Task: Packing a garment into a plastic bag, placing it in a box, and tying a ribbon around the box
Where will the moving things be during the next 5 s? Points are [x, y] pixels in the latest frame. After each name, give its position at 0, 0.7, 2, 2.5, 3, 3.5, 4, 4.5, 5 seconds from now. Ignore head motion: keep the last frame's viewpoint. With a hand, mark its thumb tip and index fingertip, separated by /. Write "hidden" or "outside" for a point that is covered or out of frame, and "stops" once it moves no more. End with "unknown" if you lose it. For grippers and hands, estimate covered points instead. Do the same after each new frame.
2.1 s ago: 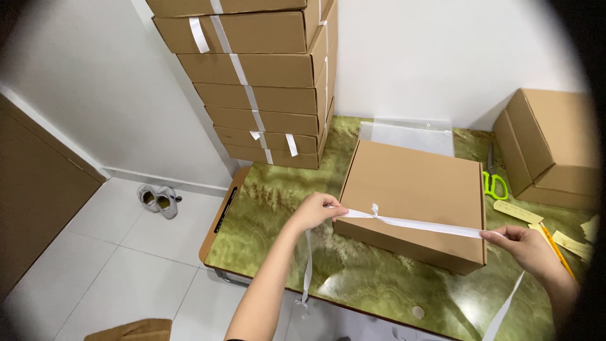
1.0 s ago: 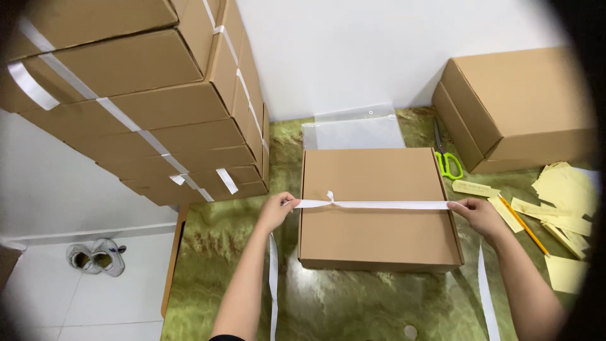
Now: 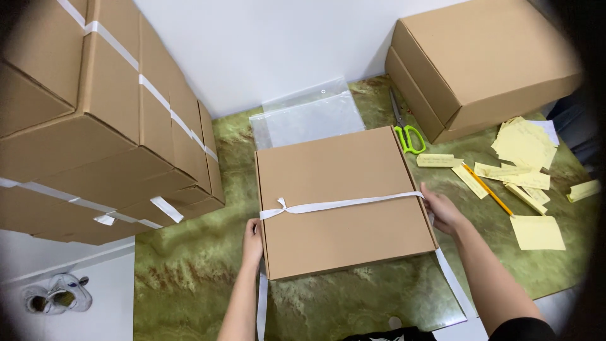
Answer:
flat brown cardboard box: [343, 201] [343, 201] [345, 208] [368, 197] [358, 213] [347, 151] [345, 134] [343, 202] [349, 208]
white ribbon: [343, 203] [341, 198] [341, 198] [444, 249] [448, 262] [423, 182] [406, 173] [438, 238] [264, 305]
left hand: [260, 220]/[264, 220] [248, 211]/[251, 216] [255, 222]/[262, 223] [244, 238]/[247, 223] [246, 252]/[253, 239] [245, 185]/[250, 176] [236, 186]/[244, 171] [233, 237]/[242, 240] [234, 267]/[243, 266]
right hand: [420, 181]/[416, 198] [420, 194]/[421, 195] [415, 193]/[412, 192] [435, 195]/[434, 194] [438, 214]/[443, 217] [415, 150]/[425, 156] [410, 136]/[409, 137] [424, 191]/[433, 202] [439, 205]/[427, 217]

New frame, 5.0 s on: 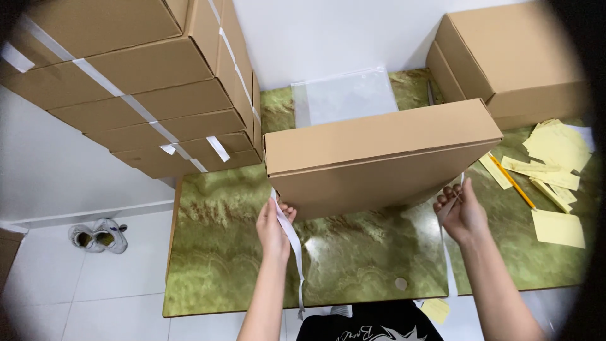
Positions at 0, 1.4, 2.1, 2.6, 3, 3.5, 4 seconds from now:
white ribbon: [291, 237] [380, 224] [376, 226] [378, 230] [376, 235] stops
left hand: [271, 199]/[277, 201] [390, 220]/[387, 227] [383, 237]/[387, 233] [376, 231]/[380, 225] [367, 237]/[374, 231] [362, 243]/[367, 238] [354, 255]/[364, 251]
right hand: [467, 175]/[453, 185] [393, 226]/[393, 231] [369, 228]/[370, 225] [376, 233]/[385, 235] [384, 247]/[385, 245] [384, 244]/[386, 245] [379, 235]/[384, 242]

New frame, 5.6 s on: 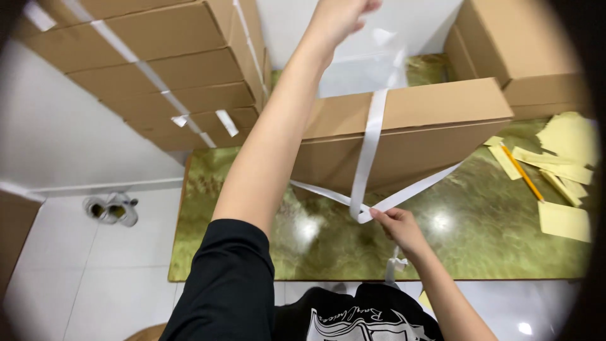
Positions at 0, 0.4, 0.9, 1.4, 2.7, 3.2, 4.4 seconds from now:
flat brown cardboard box: [390, 137] [390, 137] [390, 137] [390, 137] [385, 130] [386, 142] [364, 160]
white ribbon: [360, 210] [359, 208] [377, 202] [378, 185] [369, 170] [372, 177] [332, 209]
right hand: [371, 211]/[384, 225] [375, 206]/[379, 217] [380, 207]/[383, 217] [387, 203]/[381, 203] [361, 183]/[357, 186] [358, 198]/[356, 200] [396, 175]/[391, 173]

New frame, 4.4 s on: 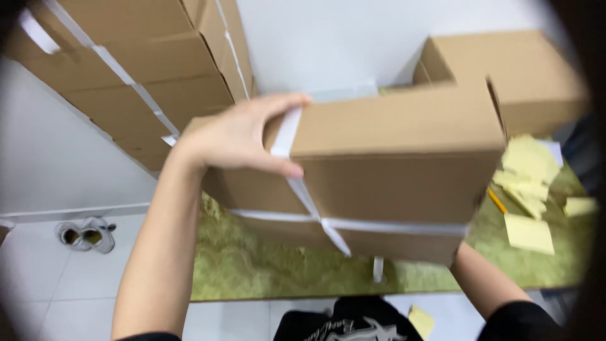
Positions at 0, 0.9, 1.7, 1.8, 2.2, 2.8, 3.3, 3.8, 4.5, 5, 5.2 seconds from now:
flat brown cardboard box: [350, 175] [357, 234] [370, 212] stops
white ribbon: [322, 222] [343, 199] [370, 208] [370, 208] [372, 208] [369, 208] [369, 206] [365, 209] stops
left hand: [299, 174]/[310, 99] [342, 280]/[354, 227] [379, 271]/[380, 252] [376, 259]/[375, 240] [372, 222]/[374, 217] [372, 131]/[369, 128] [366, 161]/[352, 158] [357, 190]/[354, 193] [371, 185]/[367, 186] [372, 178]/[369, 180] [372, 180]/[368, 182]
right hand: [381, 190]/[376, 189] [366, 138]/[358, 137] [381, 219]/[374, 215] [379, 220]/[377, 212] [387, 215]/[390, 207] [384, 220]/[383, 215] [376, 221]/[373, 216] [379, 218]/[375, 212] [382, 191]/[379, 185] [370, 159]/[364, 152] [372, 156]/[366, 152]

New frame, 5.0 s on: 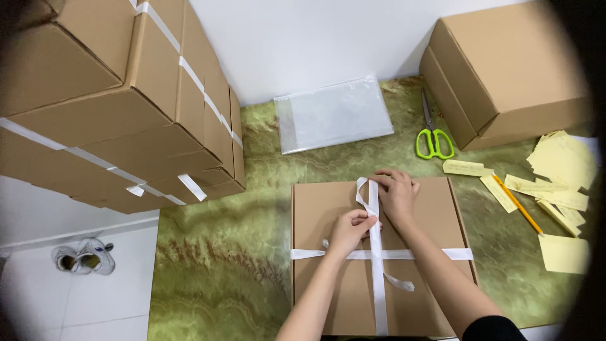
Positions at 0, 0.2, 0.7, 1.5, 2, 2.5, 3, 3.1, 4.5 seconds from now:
white ribbon: [376, 253] [379, 257] [380, 266] stops
left hand: [381, 218]/[377, 216] [382, 218]/[376, 217] [376, 220]/[373, 219] [370, 217]/[365, 213] [369, 215]/[366, 211] [368, 214]/[363, 211] [368, 212]/[363, 209] [368, 213]/[362, 209] [369, 260]/[369, 248]
right hand: [376, 185]/[368, 179] [378, 183]/[371, 180] [380, 186]/[373, 185] [396, 260]/[390, 258] [394, 325]/[394, 327] [392, 334]/[393, 340] [392, 336]/outside [392, 335]/outside [387, 304]/[400, 276]

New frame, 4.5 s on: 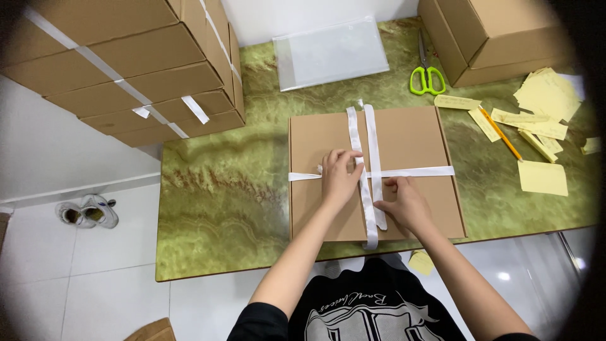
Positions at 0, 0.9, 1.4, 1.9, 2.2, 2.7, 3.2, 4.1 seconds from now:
left hand: [361, 166]/[361, 156] [366, 186]/[366, 184] [366, 189]/[367, 180] [365, 189]/[365, 178] [365, 189]/[367, 177] [371, 186]/[371, 184] [377, 195]/[378, 195] [366, 205]/[365, 186]
right hand: [375, 207]/[388, 185] [385, 144]/[387, 143] [378, 151]/[381, 149] [378, 151]/[379, 151] [376, 156]/[377, 157] [376, 159]/[376, 156] [384, 198]/[376, 191] [391, 213]/[384, 216]

